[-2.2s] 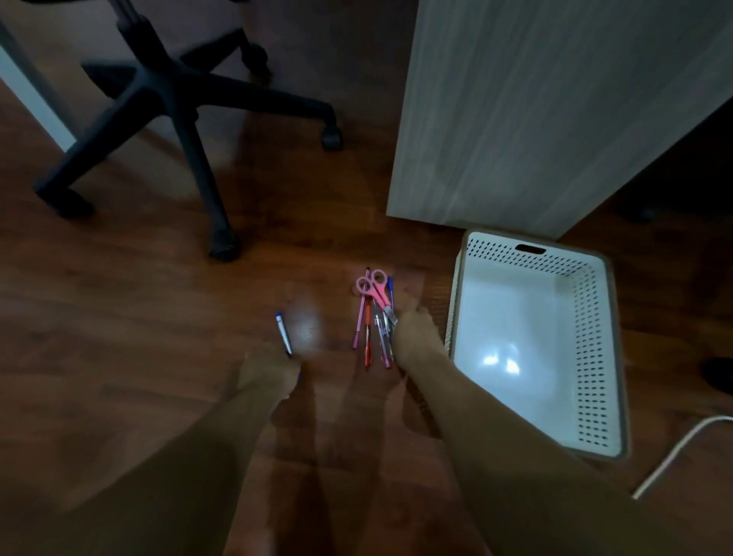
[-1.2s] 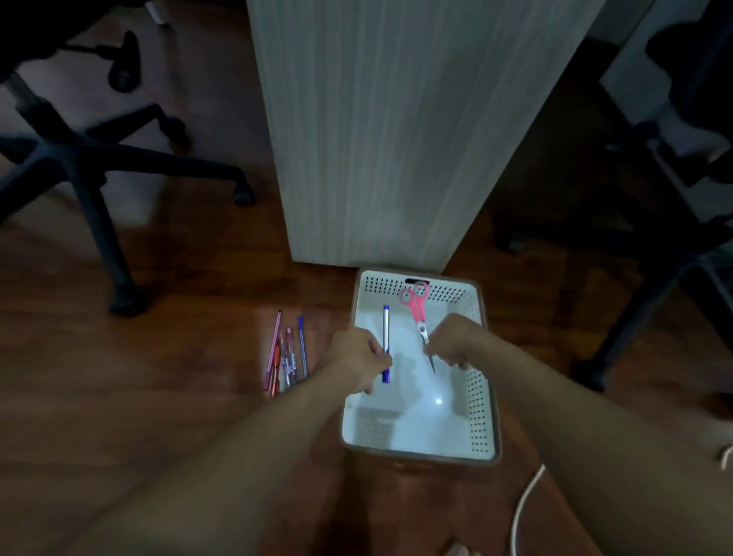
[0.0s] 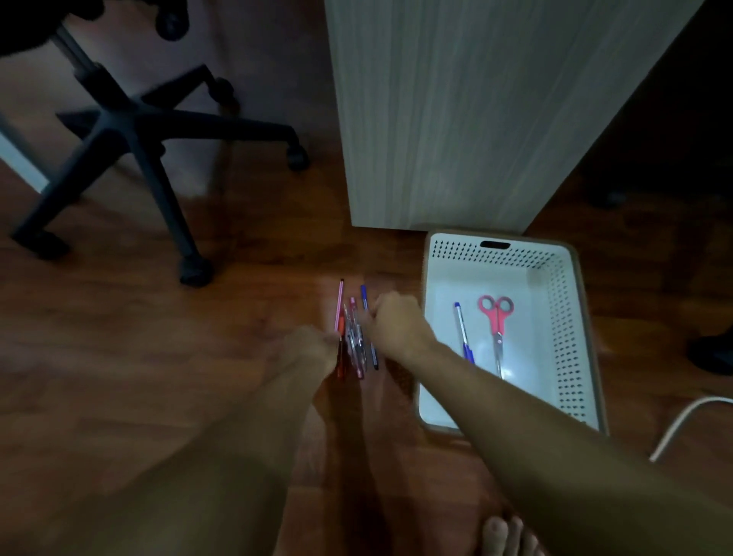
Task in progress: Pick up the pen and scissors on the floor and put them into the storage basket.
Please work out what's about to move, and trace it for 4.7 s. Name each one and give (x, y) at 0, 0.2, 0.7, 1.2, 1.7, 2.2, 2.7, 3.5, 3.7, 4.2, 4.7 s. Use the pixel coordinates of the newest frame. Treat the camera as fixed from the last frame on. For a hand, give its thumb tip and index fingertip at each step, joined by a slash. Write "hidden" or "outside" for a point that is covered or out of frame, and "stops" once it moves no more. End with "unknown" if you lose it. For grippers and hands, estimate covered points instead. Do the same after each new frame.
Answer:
slim solid pink pen: (339, 310) (339, 311) (338, 309) (423, 246) (460, 325) (460, 331) (461, 339) stops
slim blue pen: (369, 326) (363, 311) (362, 318) (465, 275) (487, 340) stops
red pen: (341, 342) (341, 342) (341, 342) (341, 342) (341, 342) (341, 342) (340, 340) (458, 287) (493, 362) (358, 318) (358, 318)
clear pen with pink cap: (356, 327) (356, 327) (356, 327) (356, 327) (356, 327) (356, 327) (355, 326) (502, 296) (519, 336) (427, 333) (427, 333)
left hand: (341, 333)/(334, 351) (346, 337)/(334, 354) (345, 339)/(339, 349) (429, 283)/(425, 290) (472, 356)/(452, 369) (355, 308)/(346, 333) (350, 363)/(331, 377) (464, 314)/(454, 325) (472, 349)/(462, 361) (439, 292)/(437, 300) (368, 345)/(349, 357)
right hand: (366, 310)/(375, 329) (371, 324)/(371, 320) (353, 332)/(369, 329) (450, 282)/(465, 296) (479, 337)/(500, 349) (397, 284)/(402, 302) (357, 354)/(369, 343) (488, 311)/(502, 328) (503, 354)/(519, 368) (512, 328)/(524, 341) (568, 335)/(586, 325)

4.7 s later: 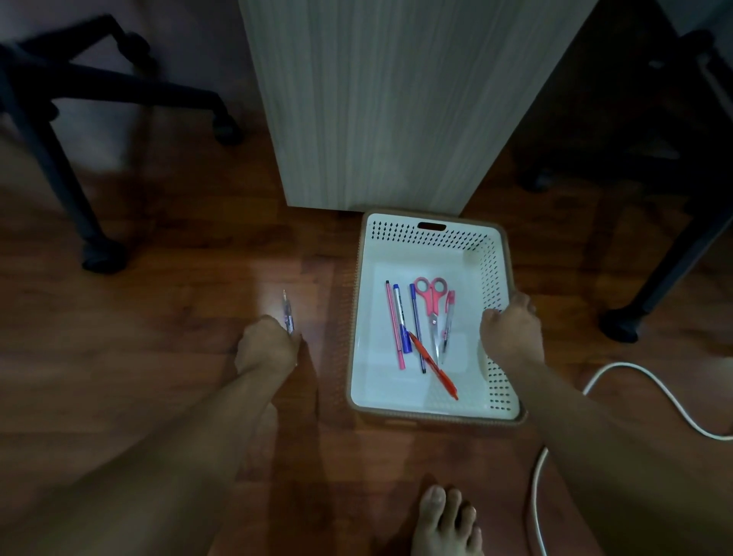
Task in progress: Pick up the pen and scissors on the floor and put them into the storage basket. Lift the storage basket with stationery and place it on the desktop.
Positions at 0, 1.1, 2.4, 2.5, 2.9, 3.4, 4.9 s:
white storage basket: (434, 316) (397, 311) (352, 301) (354, 295) (362, 148) hidden hidden
clear pen with pink cap: (289, 321) hidden (341, 264) stops
left hand: (304, 332)/(284, 345) (353, 265)/(353, 273) (255, 275)/(269, 297) (254, 262)/(270, 276) (118, 81)/(169, 135) unknown
right hand: (496, 313)/(513, 303) (471, 304)/(465, 326) (431, 263)/(426, 275) (435, 259)/(430, 271) (547, 122)/(519, 161) unknown

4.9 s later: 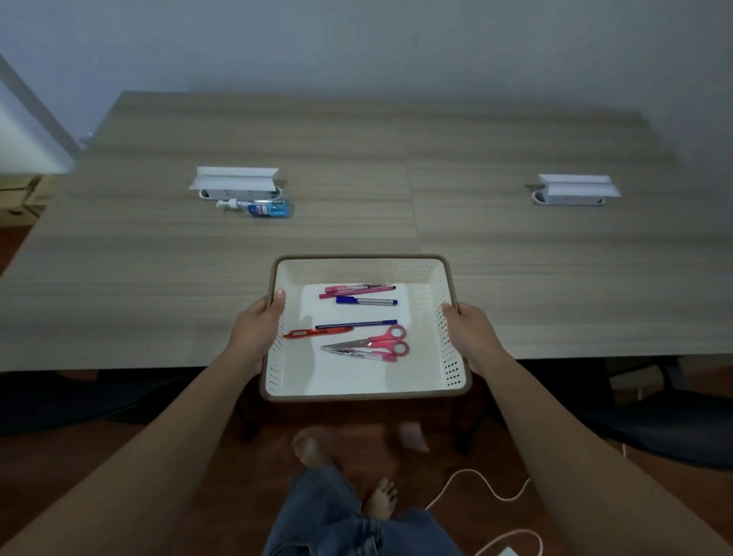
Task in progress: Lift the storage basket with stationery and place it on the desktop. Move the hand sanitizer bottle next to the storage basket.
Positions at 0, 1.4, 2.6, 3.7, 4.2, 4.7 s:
white storage basket: (364, 327) (370, 225) (381, 203) stops
blue hand sanitizer bottle: (259, 209) (259, 209) (259, 209) (257, 206) (281, 215) (308, 188)
left hand: (282, 291)/(288, 298) (316, 218)/(315, 213) (327, 190)/(330, 196) (246, 197)/(253, 203) (279, 197)/(264, 202) (313, 190)/(305, 173)
right hand: (447, 305)/(436, 322) (425, 208)/(415, 224) (427, 190)/(430, 205) (269, 203)/(273, 186) (292, 223)/(295, 207) (373, 176)/(375, 170)

